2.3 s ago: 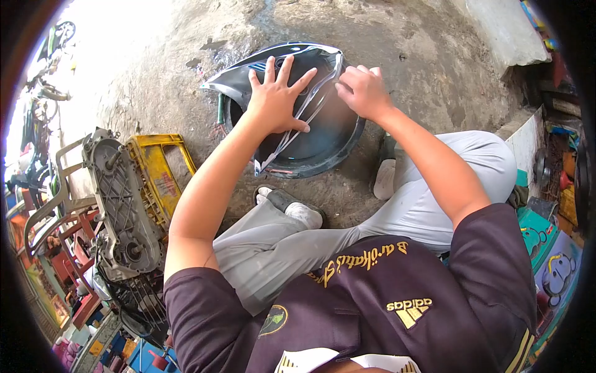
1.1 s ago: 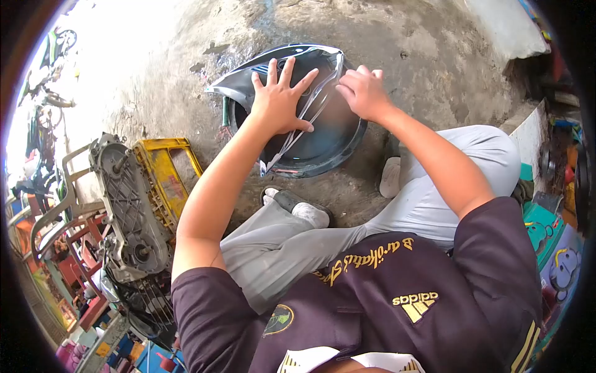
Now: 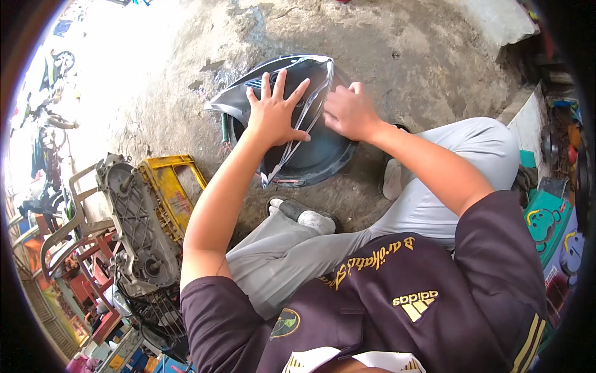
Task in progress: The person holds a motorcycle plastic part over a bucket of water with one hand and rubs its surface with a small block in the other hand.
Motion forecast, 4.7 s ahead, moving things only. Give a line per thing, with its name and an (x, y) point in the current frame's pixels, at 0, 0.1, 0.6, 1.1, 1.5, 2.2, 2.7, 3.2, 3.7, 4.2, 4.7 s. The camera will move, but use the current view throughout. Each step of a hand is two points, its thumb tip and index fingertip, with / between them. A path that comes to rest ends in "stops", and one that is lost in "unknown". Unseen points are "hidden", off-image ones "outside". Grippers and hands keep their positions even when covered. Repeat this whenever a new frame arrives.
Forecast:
right hand: (327, 114)/(334, 111) (330, 104)/(336, 102) (323, 122)/(329, 118) (330, 102)/(336, 99) (327, 107)/(334, 103) (322, 116)/(330, 112) (328, 103)/(334, 99) (330, 116)/(336, 111) (323, 113)/(330, 110) (331, 95)/(337, 94) (324, 116)/(329, 111)

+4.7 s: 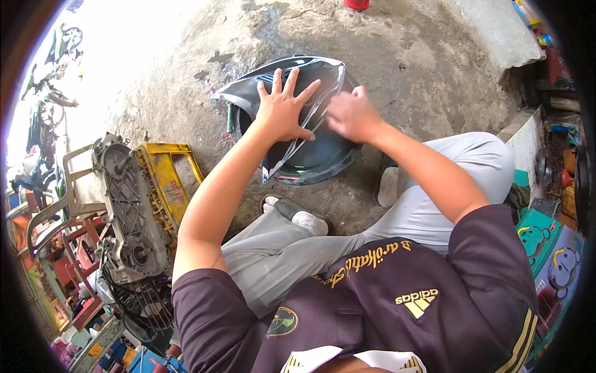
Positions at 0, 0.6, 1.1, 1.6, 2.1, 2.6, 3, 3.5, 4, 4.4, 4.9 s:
right hand: (331, 117)/(337, 114) (328, 125)/(334, 121) (340, 94)/(346, 94) (327, 119)/(334, 117) (338, 97)/(344, 98) (328, 118)/(334, 113) (332, 116)/(337, 112) (335, 105)/(341, 102) (330, 115)/(336, 110) (338, 100)/(344, 98) (328, 122)/(333, 118)

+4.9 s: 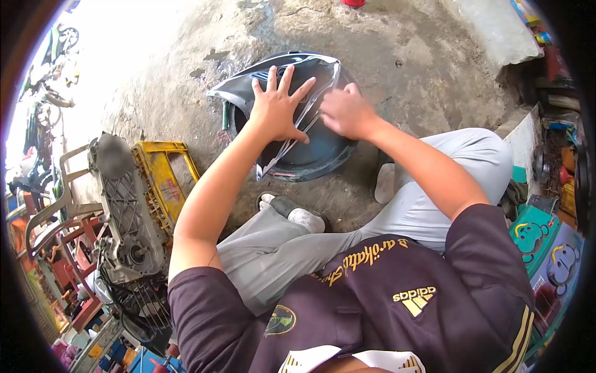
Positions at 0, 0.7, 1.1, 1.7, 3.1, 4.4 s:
black motorcycle plastic fairing panel: (282, 105) (282, 105) (282, 106) (282, 105) (266, 105) (268, 108)
small sanding block: hidden hidden hidden hidden (343, 93) (350, 70)
right hand: (323, 119)/(329, 115) (327, 110)/(333, 105) (332, 98)/(339, 96) (329, 104)/(335, 101) (338, 101)/(342, 97) (346, 73)/(351, 71)

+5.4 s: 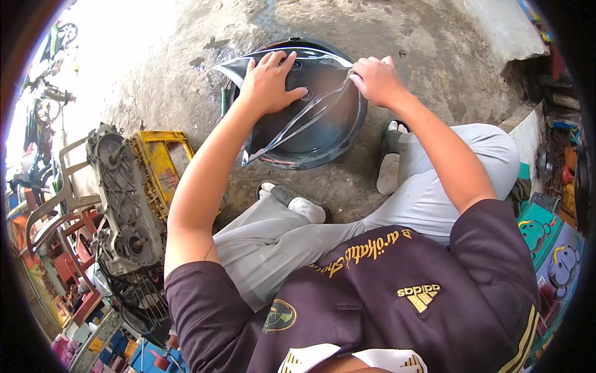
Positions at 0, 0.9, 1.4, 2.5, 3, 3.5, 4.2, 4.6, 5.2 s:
small sanding block: (353, 74) (351, 75) hidden (349, 76) (349, 76) (348, 76) (343, 80) (339, 83) (338, 84)
right hand: (352, 77)/(357, 75) (348, 84)/(355, 82) (336, 109)/(342, 106) (343, 90)/(350, 87) (334, 109)/(339, 104) (345, 86)/(350, 83) (337, 85)/(346, 85) (335, 88)/(344, 88) (336, 90)/(344, 89)

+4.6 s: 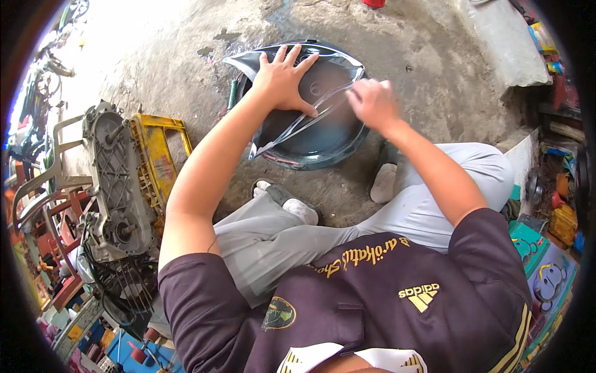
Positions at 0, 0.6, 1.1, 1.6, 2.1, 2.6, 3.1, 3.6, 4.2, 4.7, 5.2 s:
small sanding block: (351, 90) (350, 91) (348, 91) (345, 93) (358, 81) (349, 89) (342, 99) (357, 80) (359, 78) (342, 101) (358, 80)
right hand: (347, 94)/(355, 95) (348, 96)/(355, 96) (345, 98)/(353, 97) (343, 102)/(347, 98) (353, 85)/(359, 85) (344, 97)/(349, 94) (341, 105)/(345, 101) (347, 91)/(352, 87) (351, 87)/(356, 84) (339, 110)/(344, 105) (353, 86)/(359, 84)

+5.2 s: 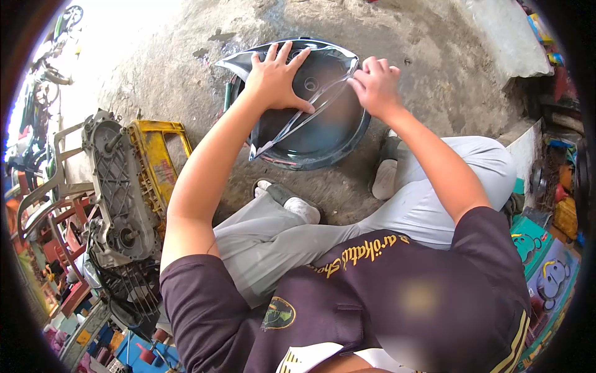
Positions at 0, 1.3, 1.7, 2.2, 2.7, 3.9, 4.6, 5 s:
small sanding block: (353, 76) (337, 98) (340, 89) (346, 83) (340, 89) (346, 85) (338, 95) (333, 101)
right hand: (349, 83)/(355, 81) (334, 105)/(339, 100) (338, 96)/(344, 91) (341, 92)/(347, 88) (338, 95)/(344, 90) (341, 92)/(347, 88) (336, 96)/(343, 93) (331, 108)/(336, 103)

